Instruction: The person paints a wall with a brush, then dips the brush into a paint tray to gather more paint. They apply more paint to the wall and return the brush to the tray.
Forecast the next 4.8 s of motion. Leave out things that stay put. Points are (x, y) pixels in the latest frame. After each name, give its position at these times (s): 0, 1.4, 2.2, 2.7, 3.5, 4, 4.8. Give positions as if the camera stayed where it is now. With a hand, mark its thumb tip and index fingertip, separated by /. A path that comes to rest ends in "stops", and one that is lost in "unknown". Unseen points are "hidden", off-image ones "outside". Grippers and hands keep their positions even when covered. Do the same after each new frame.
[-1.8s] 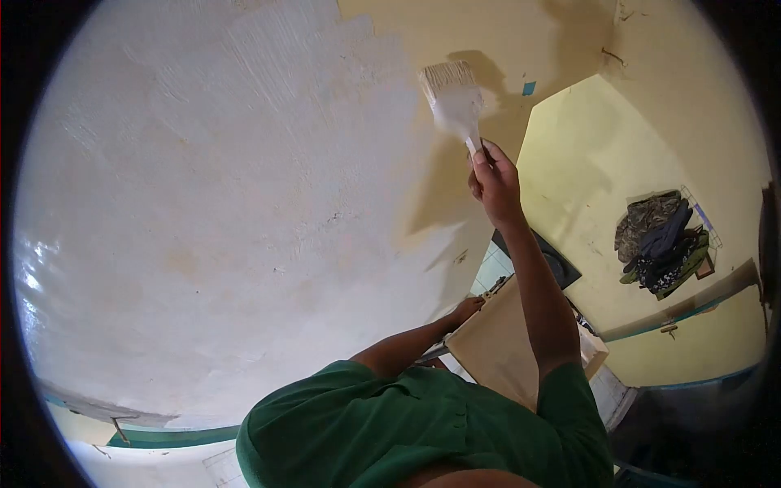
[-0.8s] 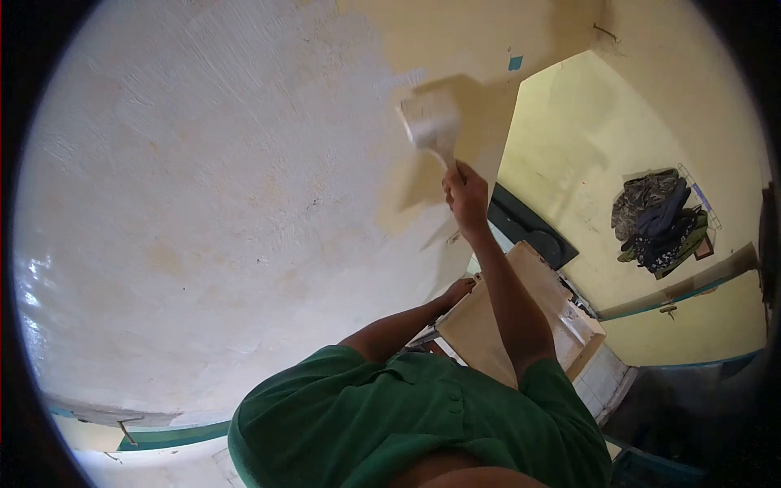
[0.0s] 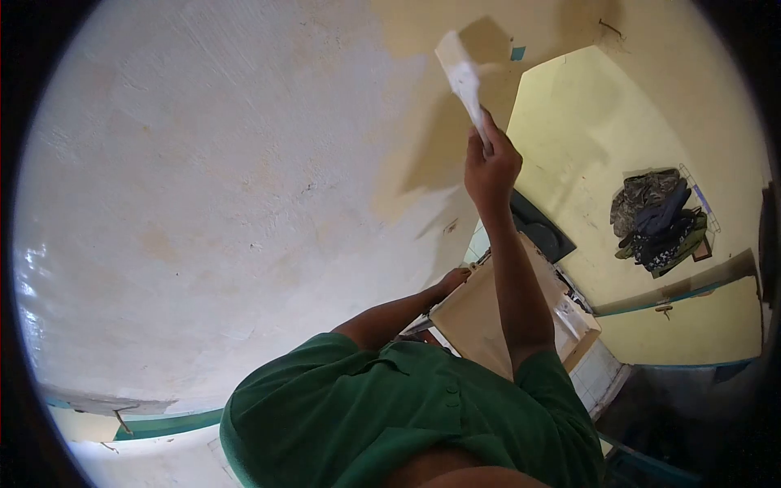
wide white paintbrush with red handle tip: (463, 77) (401, 154) (400, 171) (392, 130) (418, 45) (434, 119) (423, 75)
right hand: (473, 130)/(480, 107) (416, 181)/(410, 188) (417, 193)/(416, 199) (408, 156)/(401, 170) (447, 93)/(447, 62) (458, 161)/(458, 138) (437, 122)/(445, 95)

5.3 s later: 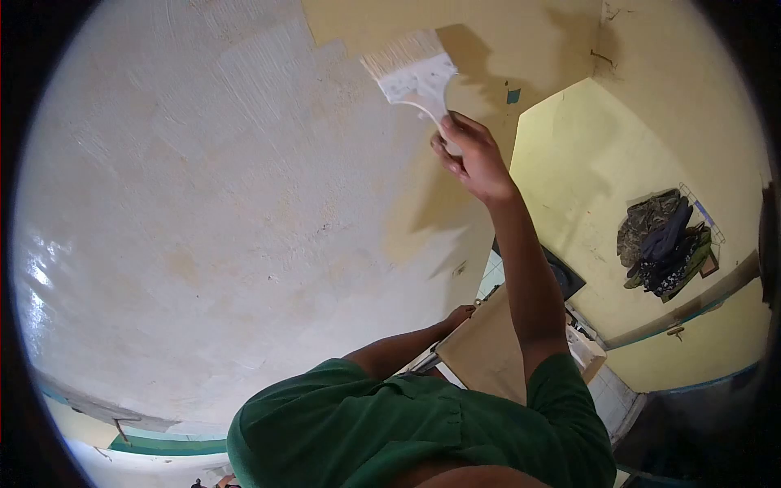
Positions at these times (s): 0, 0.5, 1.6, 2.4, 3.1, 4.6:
wide white paintbrush with red handle tip: (419, 79) (430, 147) (530, 349) (513, 337) (518, 329) (535, 308)
right hand: (444, 123)/(433, 130) (449, 175)/(444, 183) (548, 374)/(546, 368) (528, 340)/(527, 341) (532, 334)/(532, 335) (548, 299)/(546, 305)

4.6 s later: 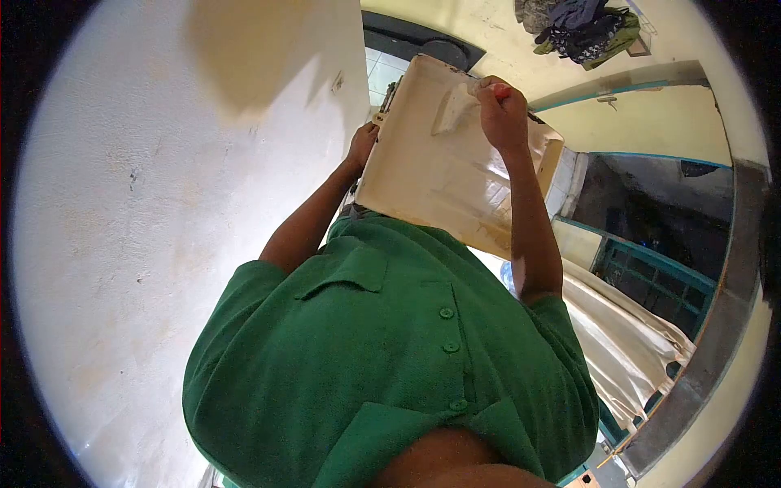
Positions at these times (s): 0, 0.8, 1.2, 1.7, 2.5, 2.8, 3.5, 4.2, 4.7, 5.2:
wide white paintbrush with red handle tip: (461, 102) (426, 120) (421, 125) (456, 136) (472, 168) (486, 165) (504, 159) (289, 120) (261, 123) (267, 105)
left hand: (384, 134)/(387, 128) (382, 125)/(389, 124) (382, 122)/(383, 124) (381, 124)/(383, 123) (382, 127)/(382, 126) (384, 132)/(385, 127) (382, 129)/(388, 129) (388, 127)/(390, 126) (386, 123)/(386, 124) (391, 119)/(390, 123)
right hand: (477, 88)/(476, 96) (451, 108)/(445, 110) (439, 111)/(437, 113) (519, 113)/(507, 113) (558, 173)/(518, 184) (530, 216)/(517, 200) (514, 191)/(509, 195) (325, 135)/(331, 144) (286, 135)/(294, 134) (303, 117)/(313, 114)

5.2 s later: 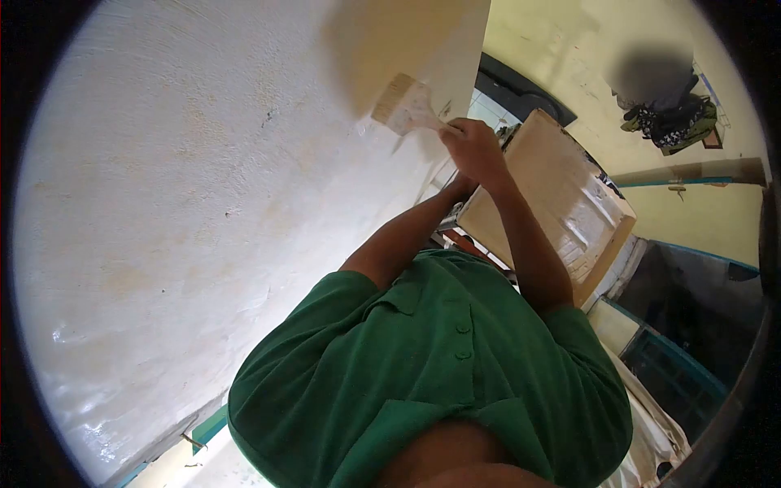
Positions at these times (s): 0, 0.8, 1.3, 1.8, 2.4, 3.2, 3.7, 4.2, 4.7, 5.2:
wide white paintbrush with red handle tip: (411, 109) (390, 108) (390, 140) (389, 84) (384, 70) (393, 55) (388, 105) (384, 74) (411, 103) (398, 87)
right hand: (442, 131)/(448, 132) (411, 130)/(412, 145) (409, 154)/(417, 160) (416, 104)/(415, 117) (409, 99)/(403, 112) (417, 107)/(420, 79) (415, 151)/(413, 124) (413, 103)/(400, 104) (434, 124)/(429, 131) (399, 118)/(396, 113)

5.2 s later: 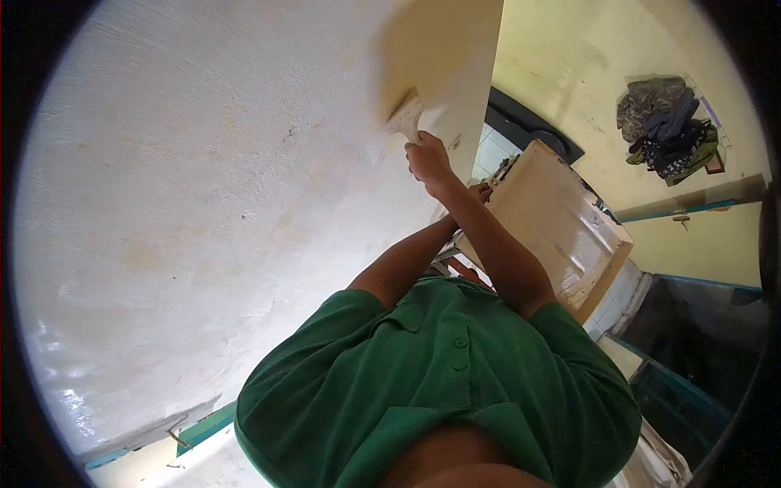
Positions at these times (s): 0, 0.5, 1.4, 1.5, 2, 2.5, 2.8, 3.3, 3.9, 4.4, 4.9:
wide white paintbrush with red handle tip: (408, 117) (393, 94) (391, 156) (389, 143) (411, 95) (401, 118) (423, 118) (384, 128) (397, 119) (420, 77) (372, 63)
right hand: (407, 145)/(405, 141) (420, 128)/(407, 125) (395, 174)/(398, 177) (395, 163)/(397, 166) (437, 124)/(423, 125) (419, 143)/(409, 148) (434, 148)/(430, 140) (395, 176)/(399, 148) (425, 132)/(422, 121) (458, 105)/(458, 86) (396, 115)/(397, 83)

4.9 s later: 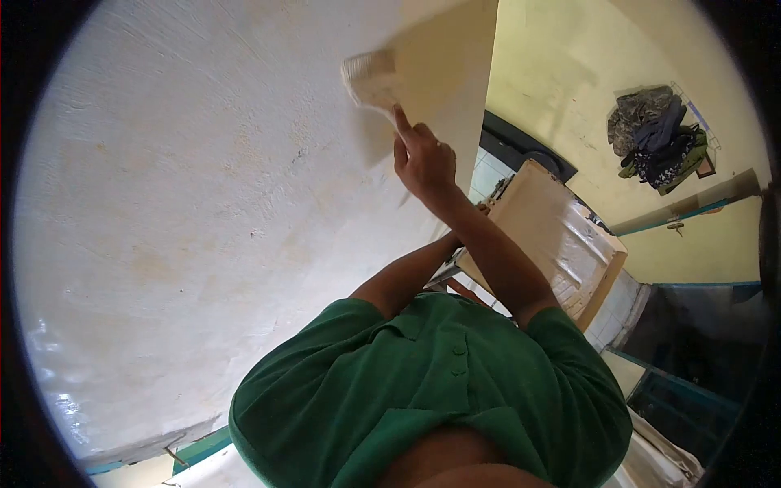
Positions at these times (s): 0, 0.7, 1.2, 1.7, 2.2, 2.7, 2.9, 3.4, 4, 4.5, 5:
wide white paintbrush with red handle tip: (377, 89) (389, 22) (418, 136) (567, 222) (552, 235) (547, 231) (549, 233) (547, 238) stops
right hand: (400, 139)/(400, 109) (411, 79)/(418, 40) (446, 169)/(444, 150) (592, 250)/(590, 245) (581, 252)/(576, 245) (573, 242)/(572, 238) (569, 238)/(570, 237) (568, 240)/(565, 240) (565, 237)/(565, 241) (555, 229)/(556, 235) (564, 229)/(562, 233)

